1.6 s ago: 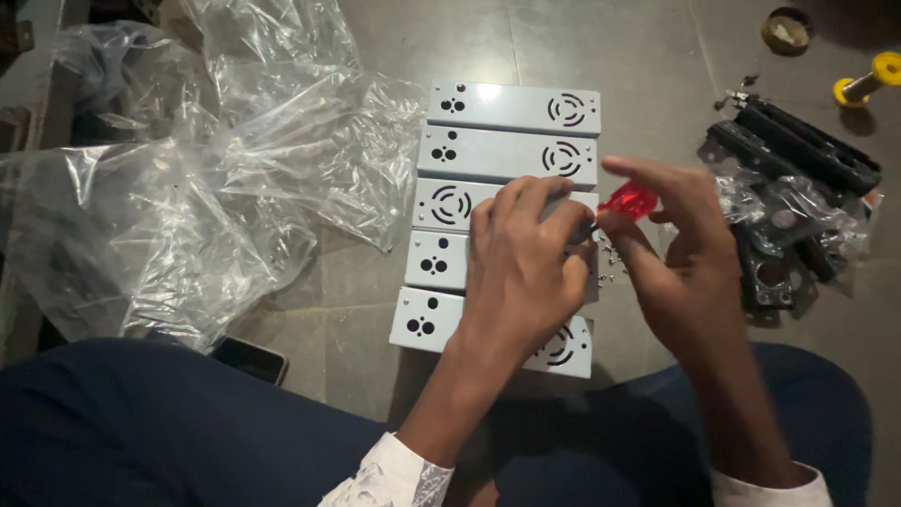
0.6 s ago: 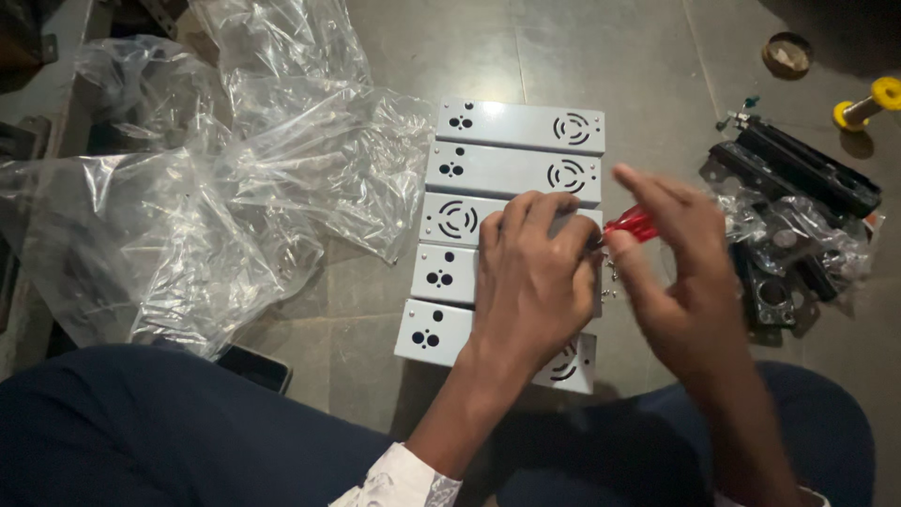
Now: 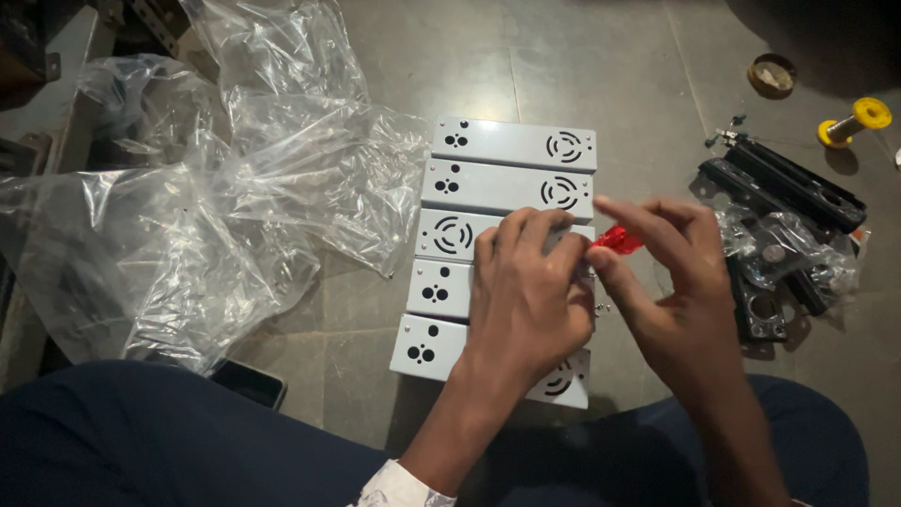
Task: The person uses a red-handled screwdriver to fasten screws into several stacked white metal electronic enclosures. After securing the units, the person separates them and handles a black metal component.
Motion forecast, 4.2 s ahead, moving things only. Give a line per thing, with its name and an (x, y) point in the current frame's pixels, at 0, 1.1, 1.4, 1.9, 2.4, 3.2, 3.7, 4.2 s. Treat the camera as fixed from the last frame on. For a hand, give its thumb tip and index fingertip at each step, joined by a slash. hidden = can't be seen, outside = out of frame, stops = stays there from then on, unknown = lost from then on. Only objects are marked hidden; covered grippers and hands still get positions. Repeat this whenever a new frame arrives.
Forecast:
red-handled screwdriver: (618, 241) (767, 225) (832, 221) (798, 214) (649, 148) (605, 143) stops
left hand: (577, 281)/(579, 250) (592, 265)/(586, 241) (680, 319)/(668, 292) (672, 305)/(672, 275) (612, 253)/(577, 169) (599, 250)/(565, 167) stops
right hand: (598, 261)/(606, 201) (759, 208)/(778, 177) (839, 201)/(857, 179) (800, 203)/(820, 178) (632, 149)/(649, 118) (593, 153)/(584, 115) (596, 158)/(583, 112) (612, 136)/(607, 86)

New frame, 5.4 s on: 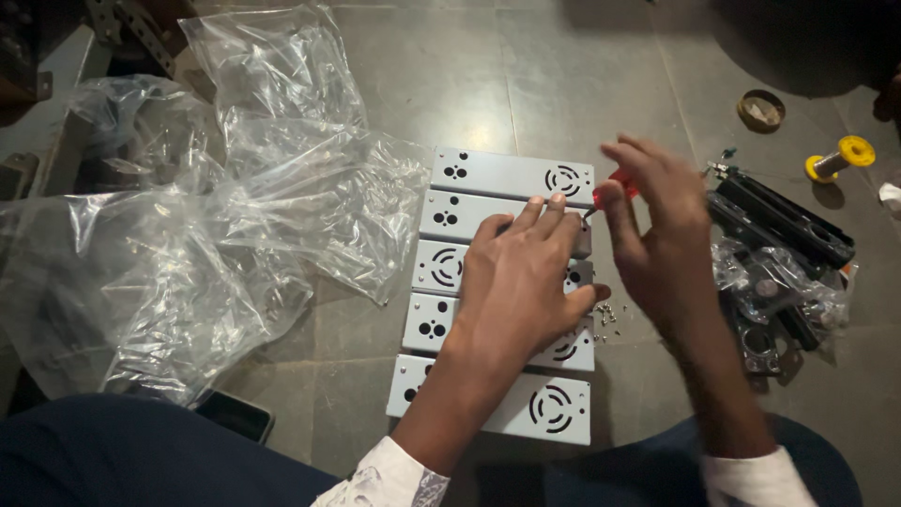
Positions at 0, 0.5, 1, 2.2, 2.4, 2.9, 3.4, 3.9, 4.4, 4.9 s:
red-handled screwdriver: (611, 192) (603, 189) (607, 189) (625, 193) (630, 191) (695, 189) (697, 190) (691, 191) stops
left hand: (592, 292)/(570, 217) (565, 252)/(568, 226) (570, 246)/(571, 224) (587, 226)/(592, 209) (594, 225)/(595, 206) (596, 224)/(594, 211) (594, 241)/(575, 197) (590, 221)/(588, 209) (605, 222)/(607, 215) (598, 215)/(589, 217)
right hand: (608, 186)/(610, 154) (596, 195)/(591, 144) (599, 206)/(596, 153) (623, 211)/(611, 158) (618, 202)/(620, 162) (682, 190)/(695, 153) (682, 188)/(698, 154) (679, 190)/(696, 154) (670, 193)/(687, 157) (670, 190)/(695, 157)

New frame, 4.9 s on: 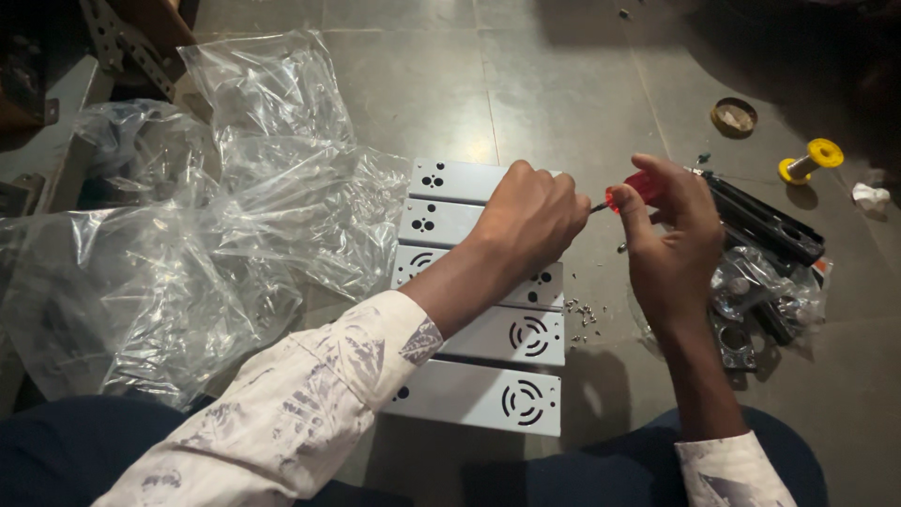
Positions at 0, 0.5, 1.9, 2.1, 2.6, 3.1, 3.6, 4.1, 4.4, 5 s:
red-handled screwdriver: (633, 190) (689, 181) (594, 135) (591, 133) (566, 134) (571, 134) (564, 140) (566, 131) (560, 137) (559, 137)
left hand: (561, 217)/(554, 219) (596, 220)/(587, 223) (562, 245)/(545, 161) (558, 253)/(540, 178) (558, 251)/(537, 181) stops
right hand: (617, 190)/(638, 160) (685, 168)/(703, 142) (580, 141)/(596, 113) (576, 138)/(590, 108) (556, 149)/(551, 117) (558, 147)/(550, 112) (556, 147)/(539, 106) (553, 145)/(568, 113) (548, 150)/(537, 111) (552, 145)/(543, 109)

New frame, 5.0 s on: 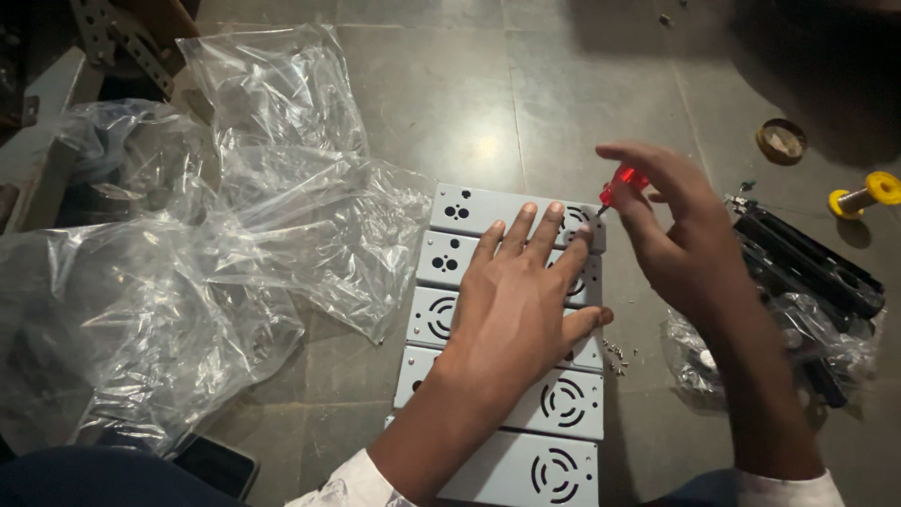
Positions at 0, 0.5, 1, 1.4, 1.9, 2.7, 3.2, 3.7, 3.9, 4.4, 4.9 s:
red-handled screwdriver: (622, 186) (620, 188) (630, 183) (627, 173) (636, 184) (886, 175) outside outside outside (529, 165) (423, 153)
left hand: (606, 316)/(581, 228) (609, 317)/(583, 227) (606, 317)/(586, 228) (588, 276)/(580, 233) (607, 214)/(607, 196) (599, 211)/(598, 214) (722, 314)/(710, 320) (698, 351)/(681, 338) (586, 271)/(572, 263) (428, 222)/(409, 180) (412, 215)/(402, 184)
right hand: (613, 194)/(604, 150) (618, 203)/(597, 159) (619, 190)/(615, 161) (621, 180)/(620, 141) (624, 192)/(626, 162) (897, 157)/outside outside outside outside (515, 176)/(524, 127) (405, 164)/(419, 126)

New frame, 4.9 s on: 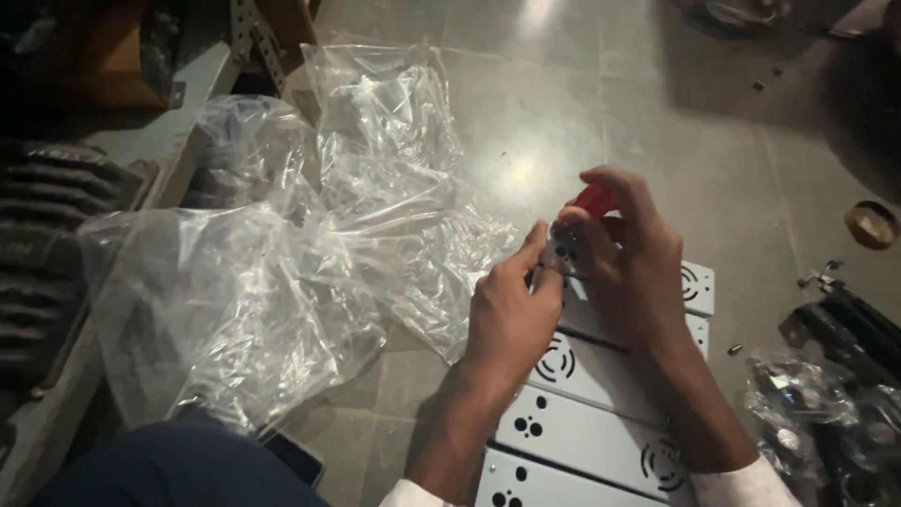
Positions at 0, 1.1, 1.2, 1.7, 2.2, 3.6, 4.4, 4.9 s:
left hand: (559, 259)/(543, 224) (562, 256)/(549, 224) (565, 255)/(553, 226) (566, 253)/(561, 257) (572, 257)/(558, 223) (567, 261)/(555, 221) (572, 238)/(562, 218) (552, 236)/(557, 218)
right hand: (570, 212)/(592, 178) (580, 230)/(556, 183) (581, 224)/(566, 174) (573, 220)/(577, 171) (585, 222)/(562, 172) (569, 225)/(559, 178) (580, 222)/(562, 178) (573, 224)/(558, 180)

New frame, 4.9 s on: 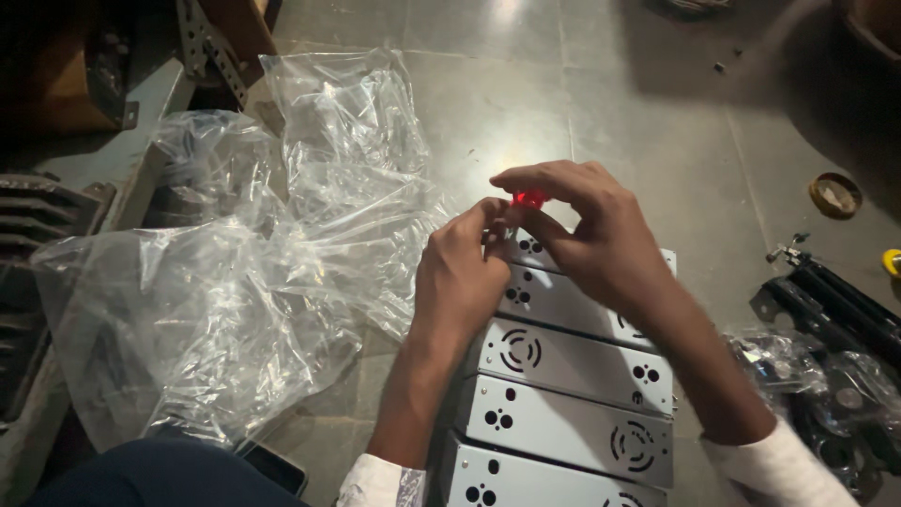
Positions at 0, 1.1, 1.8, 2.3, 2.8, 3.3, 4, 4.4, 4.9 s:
red-handled screwdriver: (527, 200) (657, 233) (635, 237) (634, 235) (636, 235) (675, 255) (721, 316) (750, 290) (785, 260)
left hand: (503, 230)/(508, 211) (511, 229)/(506, 219) (513, 234)/(519, 231) (511, 225)/(506, 217) (510, 225)/(509, 220) (621, 212)/(597, 226) (655, 250)/(632, 254) (530, 243)/(505, 231) (495, 308)/(486, 266)
right hand: (516, 216)/(499, 174) (653, 240)/(659, 194) (627, 246)/(636, 199) (625, 245)/(635, 197) (632, 244)/(640, 201) (636, 237)/(640, 216) (676, 284)/(686, 265) (679, 397)/(683, 390) (749, 278)/(770, 239)

